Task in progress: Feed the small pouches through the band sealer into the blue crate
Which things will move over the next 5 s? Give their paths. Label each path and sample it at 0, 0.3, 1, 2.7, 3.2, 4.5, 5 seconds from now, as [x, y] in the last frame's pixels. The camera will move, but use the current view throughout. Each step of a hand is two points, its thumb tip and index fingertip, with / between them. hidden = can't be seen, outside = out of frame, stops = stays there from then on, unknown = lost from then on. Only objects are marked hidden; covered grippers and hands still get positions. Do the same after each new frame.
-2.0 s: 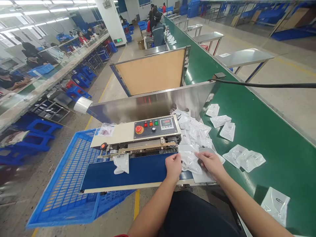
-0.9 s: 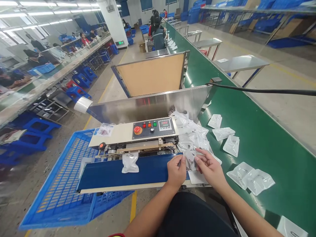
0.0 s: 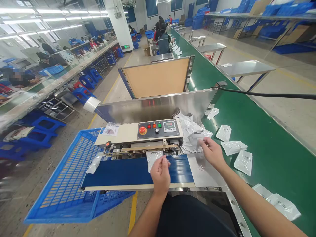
small white pouch: [197, 144] [200, 166] [174, 158] hidden hidden hidden hidden
bunch of white pouches: hidden hidden hidden outside outside [194, 167] [197, 172]
small white pouch: hidden hidden hidden hidden hidden [177, 157] [153, 162]
left hand: [165, 158]/[166, 155] [194, 159]/[195, 156] [167, 151]/[168, 154] [211, 198]/[202, 191] [216, 195]/[213, 188] [173, 151]/[174, 160] [181, 160]/[182, 159]
right hand: [198, 139]/[201, 144] [203, 161]/[203, 166] [180, 151]/[183, 156] outside [284, 236]/[275, 234] [185, 154]/[188, 156] [184, 161]/[182, 150]

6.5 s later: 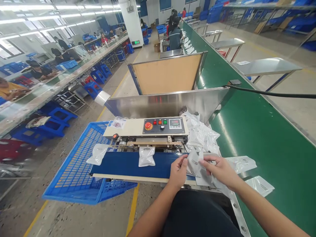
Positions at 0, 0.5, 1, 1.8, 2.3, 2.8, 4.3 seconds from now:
small white pouch: [194, 161] [189, 157] [130, 153] [130, 153] [130, 153] hidden hidden
small white pouch: hidden hidden [196, 170] [195, 160] [171, 156] [171, 156] hidden
small white pouch: hidden hidden hidden hidden [255, 197] [255, 197] outside
left hand: [187, 158]/[189, 155] [182, 150]/[183, 161] [189, 169]/[188, 164] [187, 152]/[184, 161] [162, 152]/[161, 151] [204, 179]/[200, 173] outside
right hand: [199, 157]/[199, 159] [191, 149]/[198, 155] [192, 151]/[191, 153] [199, 153]/[202, 162] [202, 174]/[201, 184] unknown

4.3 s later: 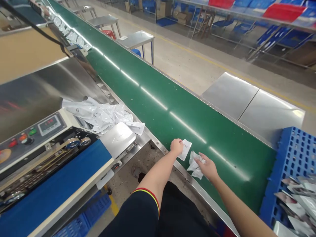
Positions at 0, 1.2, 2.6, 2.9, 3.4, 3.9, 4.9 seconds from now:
bunch of white pouches: [197, 165] [115, 146] [117, 148] [108, 150] [97, 157] [113, 147] [107, 151]
small white pouch: [185, 149] [92, 154] outside outside outside hidden hidden
small white pouch: hidden hidden [85, 154] [77, 161] [35, 195] stops
small white pouch: hidden hidden hidden hidden [63, 167] [90, 156] [21, 205]
left hand: [182, 140]/[183, 140] [87, 152]/[93, 158] [87, 151]/[96, 159] [77, 156]/[89, 159] [68, 165]/[85, 153] [87, 150]/[98, 153] [82, 153]/[96, 151]
right hand: [196, 157]/[197, 157] [98, 144]/[104, 142] [102, 143]/[110, 142] [89, 148]/[96, 147] [70, 158]/[83, 147] [95, 143]/[107, 140] [88, 148]/[101, 147]

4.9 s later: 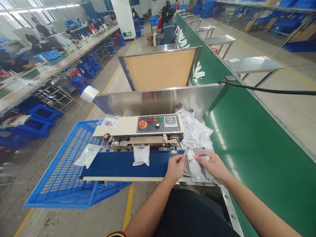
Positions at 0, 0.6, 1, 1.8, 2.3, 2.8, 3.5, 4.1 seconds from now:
bunch of white pouches: [207, 171] [197, 161] hidden hidden hidden hidden hidden hidden
small white pouch: [193, 163] [170, 156] [150, 156] [150, 156] [150, 156] hidden hidden hidden
small white pouch: hidden hidden [185, 155] [192, 158] [179, 155] [153, 156] stops
small white pouch: hidden hidden hidden hidden hidden [193, 127] [193, 155] [179, 156]
left hand: [187, 155]/[189, 158] [163, 150]/[161, 149] [182, 156]/[185, 154] [190, 153]/[193, 161] [174, 147]/[175, 157] [148, 164]/[147, 161] [189, 152]/[192, 156] [173, 146]/[173, 152]
right hand: [194, 155]/[195, 158] [185, 146]/[186, 147] [190, 150]/[186, 143] [193, 158]/[192, 158] [185, 149]/[185, 157] [191, 127]/[189, 122] [199, 154]/[197, 154] [185, 145]/[187, 153]

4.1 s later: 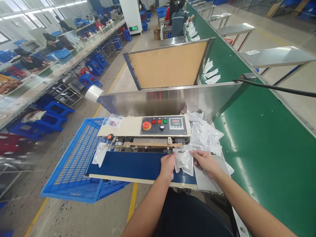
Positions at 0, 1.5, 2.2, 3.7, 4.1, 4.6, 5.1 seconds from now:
small white pouch: [184, 160] [112, 156] [112, 156] hidden hidden hidden hidden
small white pouch: hidden [182, 159] [146, 157] [146, 157] hidden hidden hidden
small white pouch: hidden hidden [204, 158] [143, 157] stops
small white pouch: hidden hidden hidden [201, 164] [196, 164] [164, 159] [164, 159]
small white pouch: hidden hidden hidden hidden hidden [197, 144] [200, 169]
left hand: [178, 150]/[178, 155] [175, 149]/[176, 157] [196, 158]/[196, 154] [197, 162]/[201, 162] [186, 152]/[188, 162] [154, 164]/[157, 164] [196, 163]/[197, 176]
right hand: [191, 149]/[193, 158] [192, 148]/[193, 153] [205, 165]/[206, 166] [204, 168]/[201, 169] [201, 155]/[203, 160] [196, 138]/[199, 139] [207, 169]/[203, 162]

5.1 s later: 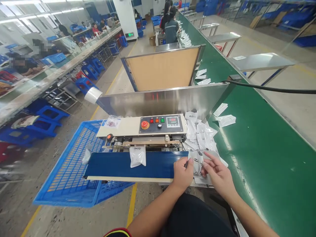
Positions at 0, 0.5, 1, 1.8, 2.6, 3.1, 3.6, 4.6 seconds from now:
small white pouch: [196, 161] [183, 156] [157, 156] [157, 156] [157, 156] hidden hidden hidden
small white pouch: hidden hidden [205, 139] [186, 156] [143, 156] [143, 156] [143, 156] hidden
small white pouch: hidden hidden hidden hidden [196, 158] [182, 153] [154, 154] [154, 154]
small white pouch: hidden hidden hidden hidden hidden hidden [195, 130] [167, 156]
left hand: [193, 157]/[194, 170] [180, 146]/[180, 153] [156, 167]/[160, 167] [178, 148]/[180, 154] [192, 156]/[195, 162] [175, 146]/[176, 157] [171, 159]/[174, 157] [155, 155]/[155, 154]
right hand: [203, 162]/[199, 157] [187, 149]/[190, 152] [205, 136]/[208, 139] [190, 147]/[193, 152] [199, 160]/[198, 159] [189, 143]/[191, 150] [198, 131]/[201, 134] [195, 120]/[197, 120]

